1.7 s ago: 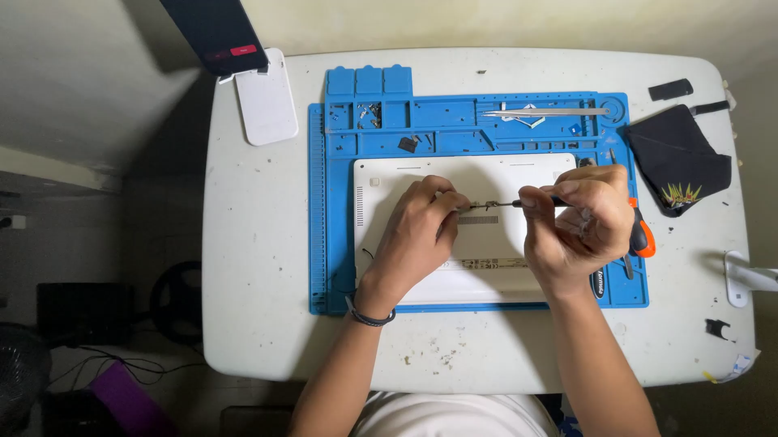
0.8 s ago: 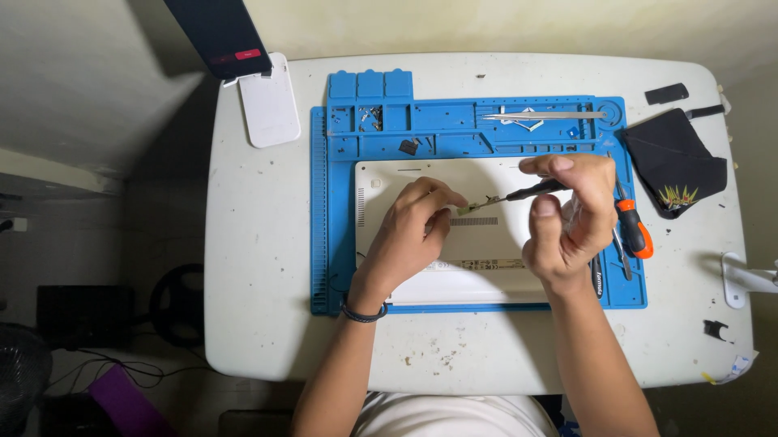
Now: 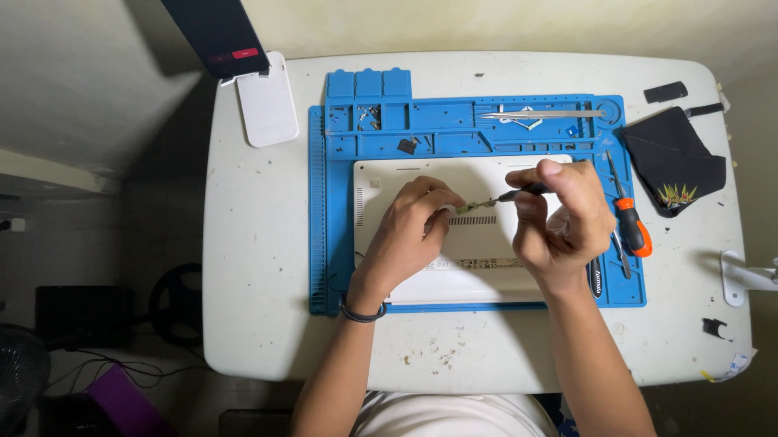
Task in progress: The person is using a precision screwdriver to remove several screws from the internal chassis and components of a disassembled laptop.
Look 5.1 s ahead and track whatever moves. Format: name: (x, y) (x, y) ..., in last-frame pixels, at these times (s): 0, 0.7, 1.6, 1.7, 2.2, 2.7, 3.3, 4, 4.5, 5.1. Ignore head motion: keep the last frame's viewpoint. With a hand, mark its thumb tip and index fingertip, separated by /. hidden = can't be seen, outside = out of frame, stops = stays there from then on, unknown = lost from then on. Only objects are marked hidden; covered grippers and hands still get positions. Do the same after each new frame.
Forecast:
left hand: (443, 212)/(460, 206) (445, 211)/(462, 203) (447, 212)/(465, 204) (446, 212)/(463, 204) (445, 212)/(464, 205) (446, 212)/(463, 206) (445, 212)/(463, 202) (442, 210)/(459, 194) (435, 202)/(454, 187) (427, 197)/(450, 185)
right hand: (518, 194)/(536, 168) (515, 193)/(532, 172) (540, 189)/(550, 159) (536, 184)/(549, 157) (521, 180)/(556, 154) (518, 178)/(559, 159) (528, 177)/(552, 145) (518, 173)/(545, 146) (513, 175)/(542, 147) (507, 177)/(549, 154)

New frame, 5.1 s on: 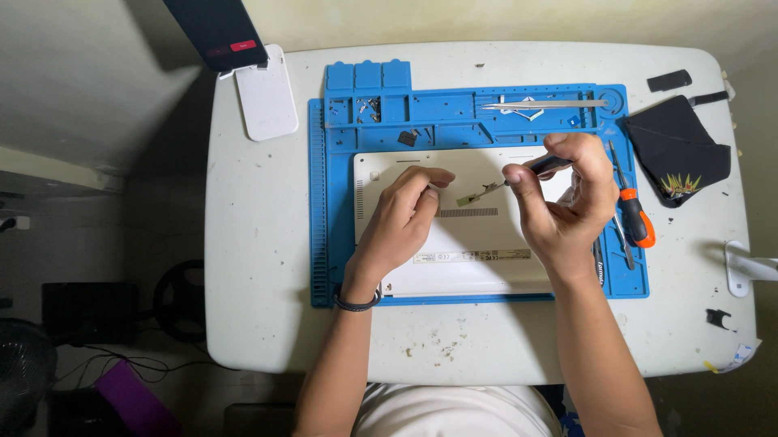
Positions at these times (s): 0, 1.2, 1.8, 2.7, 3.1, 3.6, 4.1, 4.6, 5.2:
black precision screwdriver with blue cap: (508, 182) (474, 200) (513, 183) (514, 184) (537, 182) (531, 181) (531, 183) (556, 175) (552, 180)
left hand: (428, 189)/(451, 177) (456, 207)/(460, 188) (451, 205)/(462, 187) (459, 206)/(466, 188) (474, 204)/(475, 193) (475, 203)/(473, 194) (466, 194)/(467, 195) (412, 167)/(414, 160) (428, 171)/(432, 166)
right hand: (508, 167)/(550, 144) (474, 187)/(489, 172) (513, 172)/(533, 153) (517, 167)/(539, 146) (586, 168)/(621, 147) (573, 159)/(612, 156) (576, 161)/(610, 167) (620, 173)/(646, 174) (617, 180)/(642, 184)

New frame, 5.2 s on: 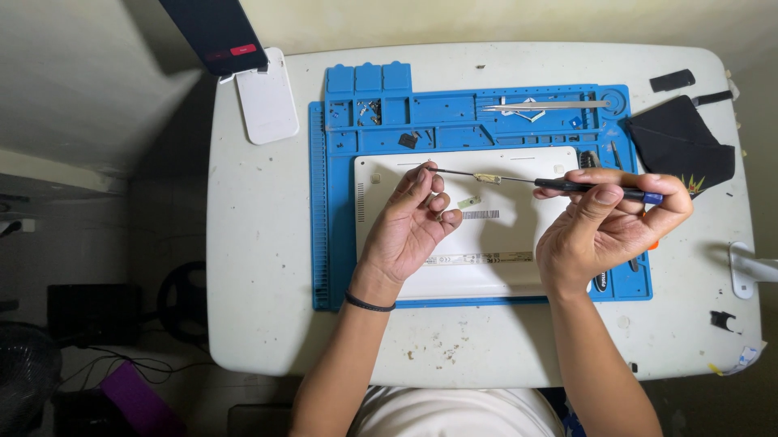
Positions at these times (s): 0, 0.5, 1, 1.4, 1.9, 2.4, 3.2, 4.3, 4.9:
black precision screwdriver with blue cap: (551, 183) (550, 199) (455, 257) (422, 296) (393, 314) (340, 324) (331, 322) (321, 336) (327, 333)
left hand: (426, 175)/(431, 169) (388, 163)/(400, 154) (368, 163)/(386, 179) (364, 161)/(381, 163) stops
right hand: (615, 184)/(641, 187) (618, 191)/(659, 165) (493, 252)/(518, 219) (455, 315)/(462, 273) (426, 339)/(404, 317) (365, 356)/(334, 364) (348, 329)/(328, 366) (348, 386)/(318, 376) (362, 394)/(328, 379)

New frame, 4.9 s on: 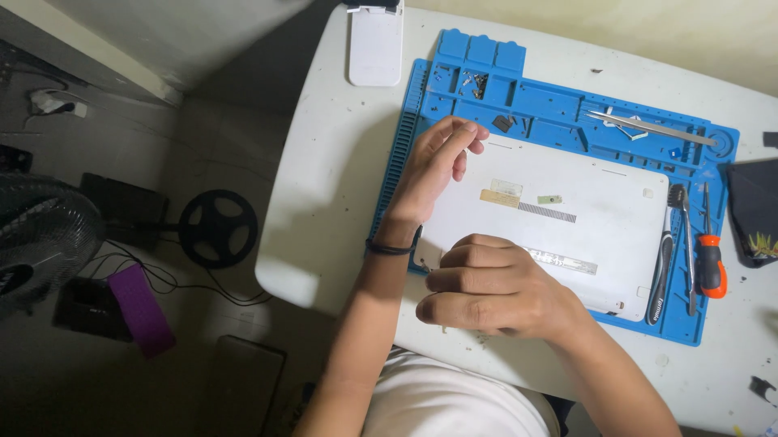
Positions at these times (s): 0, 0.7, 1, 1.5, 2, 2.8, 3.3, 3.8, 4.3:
right hand: (463, 333)/(415, 315) (453, 317)/(414, 302) (434, 296)/(413, 282) (430, 294)/(421, 287) (432, 306)/(402, 306) (431, 303)/(413, 312) (435, 304)/(423, 311) (434, 299)/(426, 293) (443, 317)/(412, 309)

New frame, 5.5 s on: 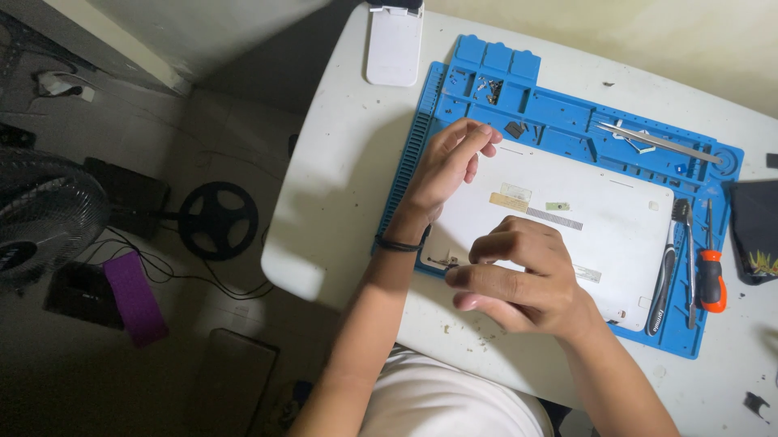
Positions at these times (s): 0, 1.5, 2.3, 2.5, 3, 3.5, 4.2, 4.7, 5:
black precision screwdriver with blue cap: (453, 267) (460, 264) (444, 271) (445, 272) (600, 221) (576, 217) (595, 210) stops
left hand: (487, 127)/(498, 139) (488, 130)/(499, 140) (493, 130)/(502, 141) (492, 131)/(500, 143) (549, 216)/(551, 195) (529, 221)/(526, 223) (643, 215)/(671, 195) (657, 216)/(685, 194) (676, 203)/(692, 188)
right hand: (456, 297)/(451, 279) (455, 272)/(461, 266) (449, 289)/(433, 289) (435, 291)/(437, 283) (646, 210)/(678, 215) (574, 217)/(591, 215) (708, 204)/(700, 192) (697, 199)/(701, 198) (713, 200)/(710, 196)

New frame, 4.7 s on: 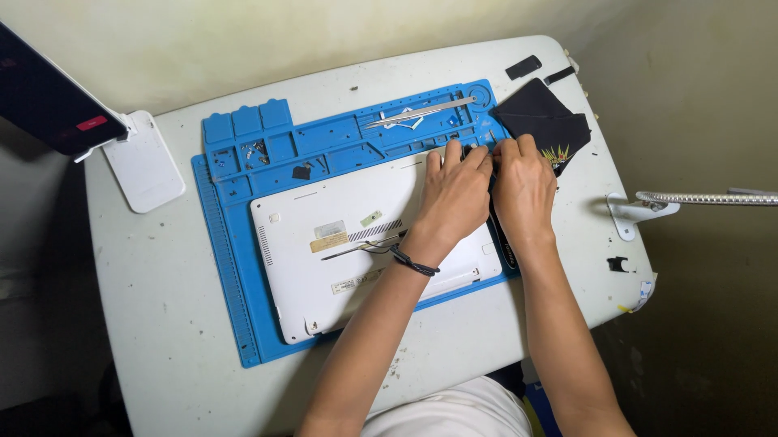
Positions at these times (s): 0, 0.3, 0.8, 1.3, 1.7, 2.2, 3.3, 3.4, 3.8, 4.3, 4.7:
black precision screwdriver with blue cap: (391, 240) (391, 240) (391, 240) (391, 240) (417, 239) (456, 195) (466, 185) (467, 187) (477, 195) (539, 164) (521, 137)
left hand: (478, 190)/(487, 160) (476, 179)/(480, 160) (436, 194)/(436, 183) (391, 206)/(392, 204) (335, 203)/(340, 200) (340, 199)/(342, 206) (358, 202)/(360, 205) (361, 202)/(362, 207) (383, 218)/(384, 223) (443, 212)/(439, 176) (464, 201)/(458, 174)
right hand: (499, 158)/(501, 157) (500, 161)/(495, 161) (439, 182)/(442, 175) (387, 203)/(389, 194) (419, 257)/(412, 229) (472, 199)/(464, 195) (508, 168)/(536, 165) (506, 168)/(534, 167) (513, 171)/(568, 143) (580, 149)/(629, 117) (555, 120)/(580, 88)

